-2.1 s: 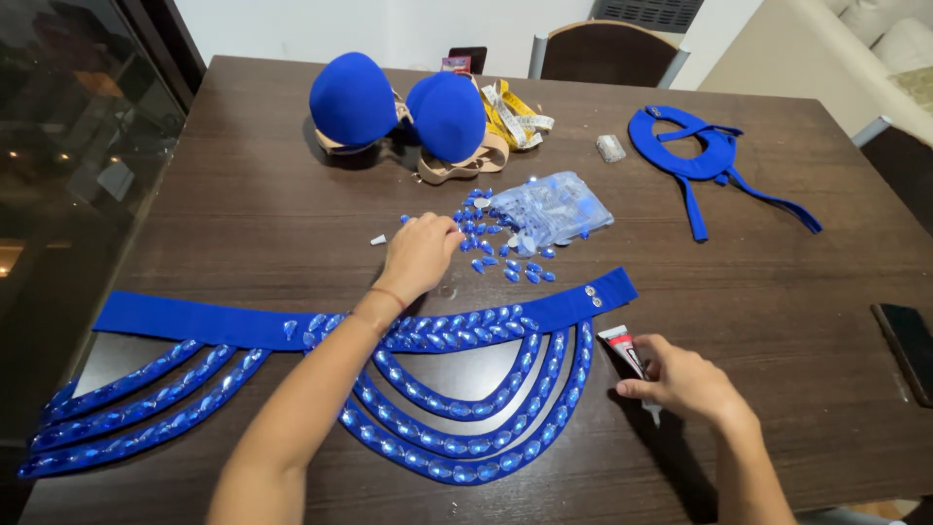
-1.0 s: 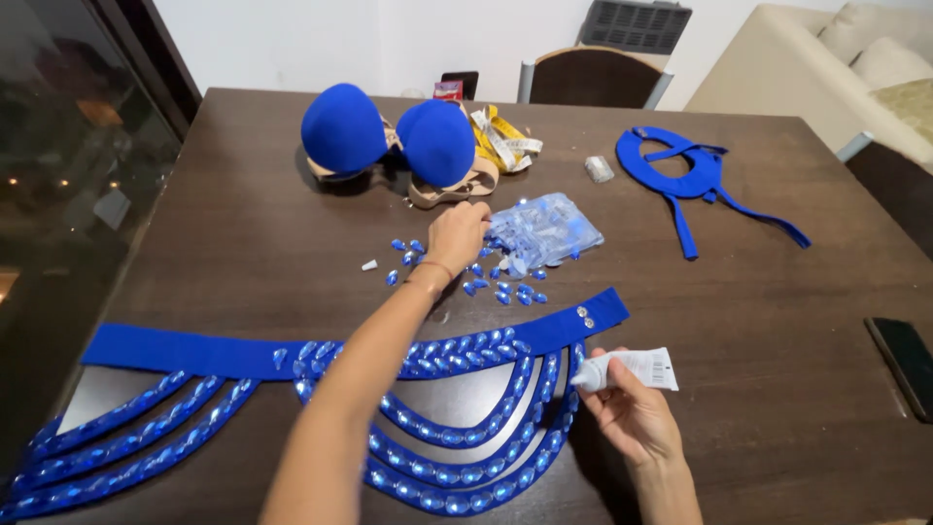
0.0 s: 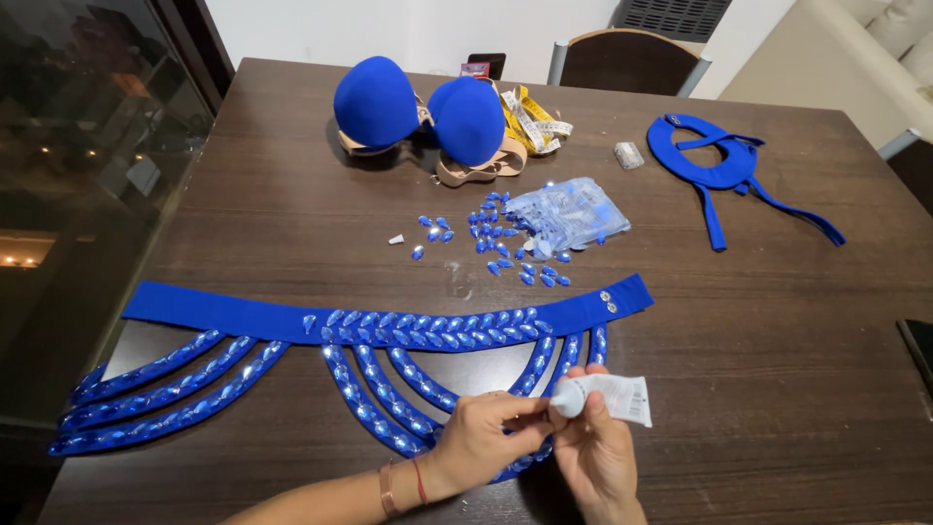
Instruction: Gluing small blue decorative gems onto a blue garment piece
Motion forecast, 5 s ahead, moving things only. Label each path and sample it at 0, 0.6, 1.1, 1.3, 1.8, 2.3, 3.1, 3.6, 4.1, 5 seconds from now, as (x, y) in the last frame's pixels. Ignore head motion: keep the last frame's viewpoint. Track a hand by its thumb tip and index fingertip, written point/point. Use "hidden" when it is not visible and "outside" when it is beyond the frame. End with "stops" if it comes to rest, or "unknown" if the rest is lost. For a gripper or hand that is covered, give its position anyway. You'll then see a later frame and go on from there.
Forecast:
glue tube: (601, 398) (635, 413) (625, 415) (628, 413) (635, 419) (672, 391) stops
small blue gem: (542, 402) (531, 379) (531, 380) (530, 380) (530, 380) (526, 374) (543, 394) (547, 398) hidden hidden
left hand: (549, 425)/(556, 408) (531, 389)/(540, 368) (531, 390)/(538, 369) (533, 391)/(538, 370) (529, 390)/(536, 369) (526, 385)/(532, 363) (542, 404)/(548, 384) (538, 404)/(539, 396) (543, 423)/(546, 414) (545, 428)/(555, 419)
right hand: (594, 397)/(595, 369) (589, 388)/(597, 380) (582, 385)/(586, 378) (585, 380)/(588, 369) (589, 386)/(594, 378) (620, 373)/(666, 347) (560, 405)/(570, 396) (551, 397)/(563, 394) (558, 420)/(549, 410) (537, 434)/(553, 413)

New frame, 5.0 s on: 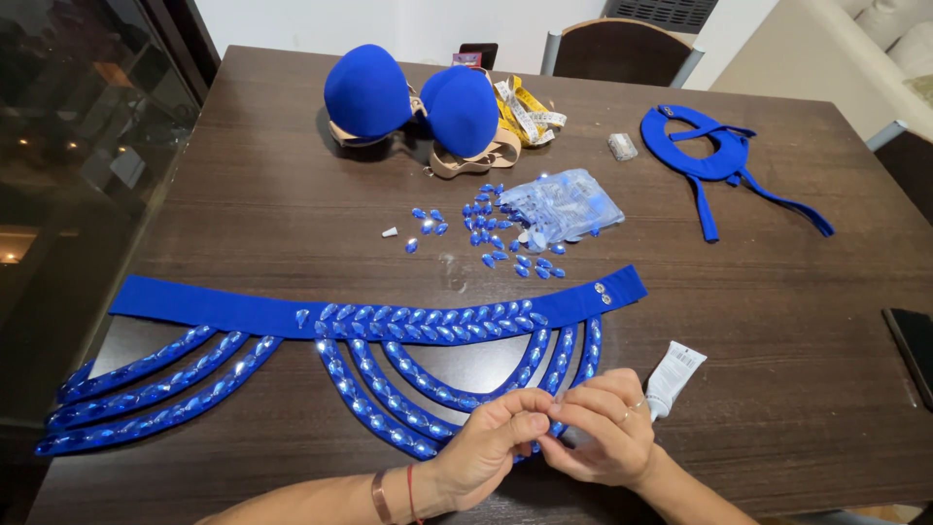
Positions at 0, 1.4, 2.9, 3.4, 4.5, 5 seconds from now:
left hand: (544, 421)/(554, 412) (480, 471)/(490, 430) stops
right hand: (537, 427)/(553, 406) (542, 315)/(543, 300) (538, 302)/(541, 304) (549, 303)/(540, 293) (541, 320)/(546, 321) (556, 296)/(551, 300)

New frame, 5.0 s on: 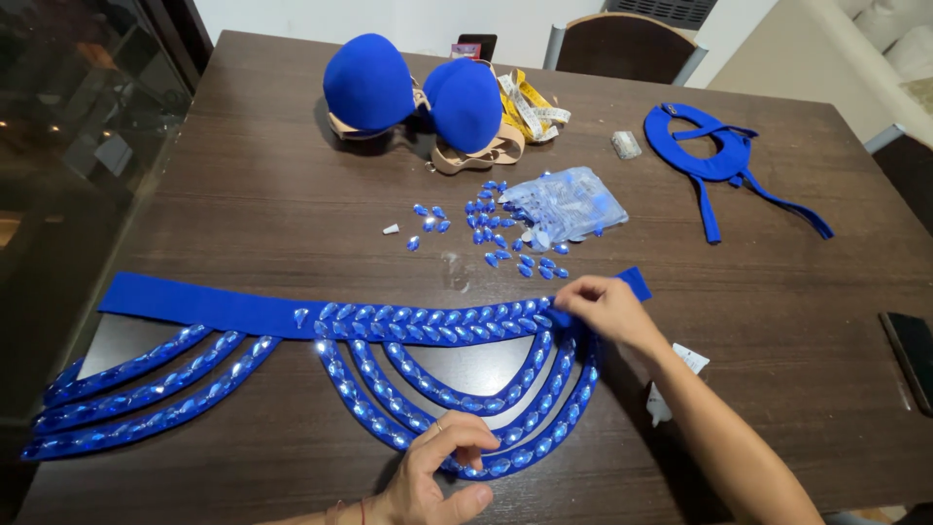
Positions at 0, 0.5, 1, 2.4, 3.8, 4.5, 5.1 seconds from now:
glue tube: (668, 391) (668, 391) (668, 391) (682, 385) (638, 370) stops
small blue gem: hidden hidden hidden (513, 481) (560, 374) stops
left hand: (487, 489)/(494, 445) (492, 489)/(464, 484) (480, 466)/(452, 474) (517, 492)/(511, 472) (563, 388)/(560, 367) stops
right hand: (560, 299)/(555, 302) (531, 236)/(518, 226) (516, 224)/(513, 217) (661, 385)/(713, 343) (729, 324)/(654, 360) (737, 329)/(654, 370) (738, 330)/(657, 371)

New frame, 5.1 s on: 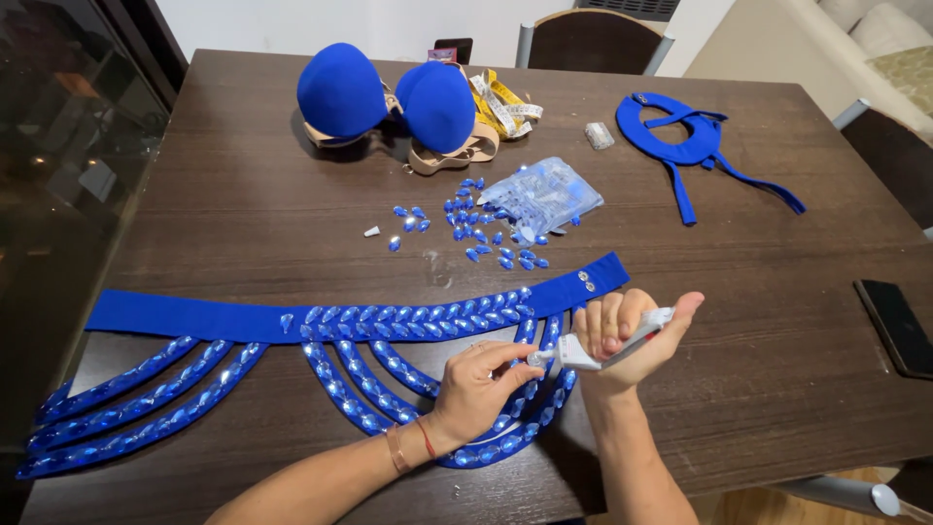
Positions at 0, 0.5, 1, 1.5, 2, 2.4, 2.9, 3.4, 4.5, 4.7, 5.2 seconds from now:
glue tube: (604, 347) (632, 340) (618, 331) (607, 336) stops
small blue gem: (535, 359) (532, 355) (535, 365) (535, 377) (539, 375) (535, 381) (534, 337) (533, 306) stops
left hand: (539, 372)/(536, 349) (533, 368)/(531, 348) (541, 376)/(532, 354) (539, 388)/(533, 372) (538, 388)/(536, 379) (534, 386)/(535, 372) (491, 395)/(478, 359) (466, 416)/(459, 390) (462, 409)/(456, 390) (461, 407)/(454, 390) (454, 408)/(452, 394)
right hand: (697, 298)/(624, 342) (727, 300)/(648, 333) (632, 314)/(652, 293) (551, 379)/(548, 385) (545, 392)/(548, 382) (539, 390)/(543, 375) (547, 311)/(545, 302) (536, 313)/(537, 301) (539, 308)/(533, 302) (535, 272)/(539, 271) (487, 221)/(475, 213)

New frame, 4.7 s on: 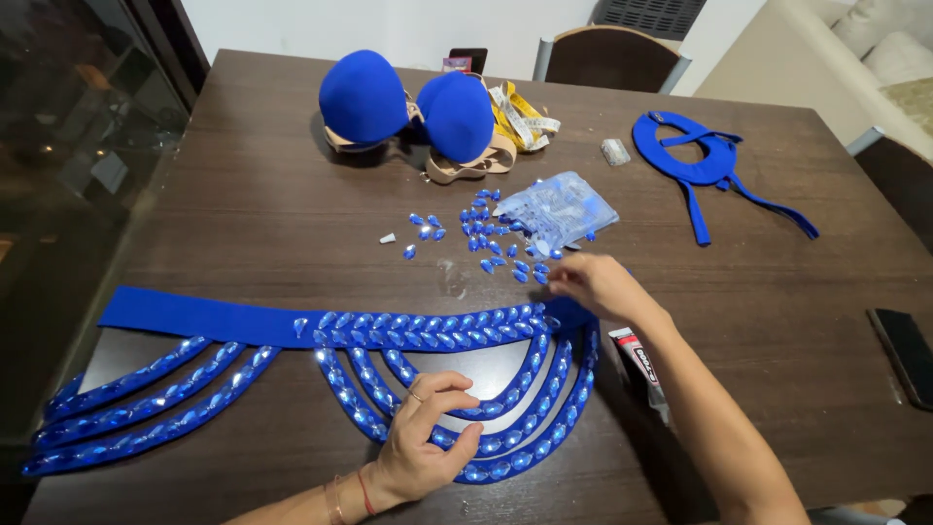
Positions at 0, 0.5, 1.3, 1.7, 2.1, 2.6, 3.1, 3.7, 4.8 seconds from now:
glue tube: (640, 367) (640, 367) (640, 367) (640, 367) (640, 367) (642, 365) (692, 334) (680, 366) (677, 380)
small blue gem: hidden hidden hidden hidden (525, 477) (522, 479) (540, 382) (560, 371) (556, 370)
left hand: (478, 422)/(473, 405) (472, 422)/(471, 409) (470, 419)/(467, 406) (487, 415)/(491, 397) (527, 487)/(534, 480) (524, 497)/(527, 477) (541, 394)/(538, 375) (560, 383)/(556, 360) (557, 385)/(553, 361)
right hand: (551, 286)/(555, 285) (502, 232)/(490, 222) (494, 209)/(482, 207) (497, 365)/(502, 373) (542, 503)/(572, 510) (620, 384)/(651, 354) (673, 339)/(680, 307) (746, 326)/(669, 347) (736, 323)/(650, 356)

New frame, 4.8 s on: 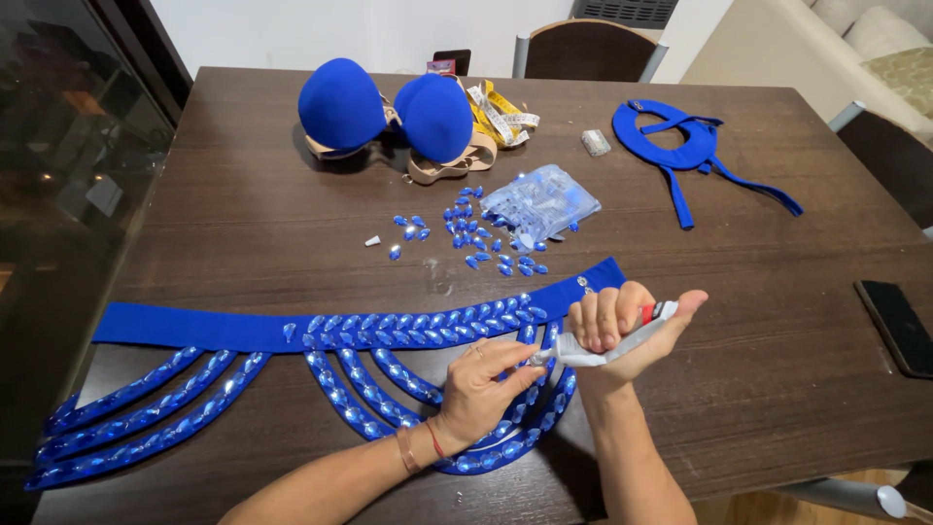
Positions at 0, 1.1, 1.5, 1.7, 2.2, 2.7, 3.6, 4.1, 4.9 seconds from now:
glue tube: (612, 344) (640, 343) (623, 352) stops
small blue gem: (538, 357) (539, 365) (545, 372) (544, 378) (543, 392) (542, 349) (541, 294) stops
left hand: (540, 372)/(535, 348) (544, 377)/(537, 362) (551, 385)/(545, 384) (545, 408)/(543, 406) (550, 423)/(540, 426) (551, 398)/(538, 404) (486, 441)/(481, 441) stops
right hand: (702, 298)/(622, 336) (673, 295)/(645, 310) (613, 345)/(638, 295) (548, 424)/(528, 387) (550, 417)/(538, 401) (553, 401)/(552, 373) (539, 307)/(538, 288) (550, 294)/(535, 285) (550, 283)/(543, 276)

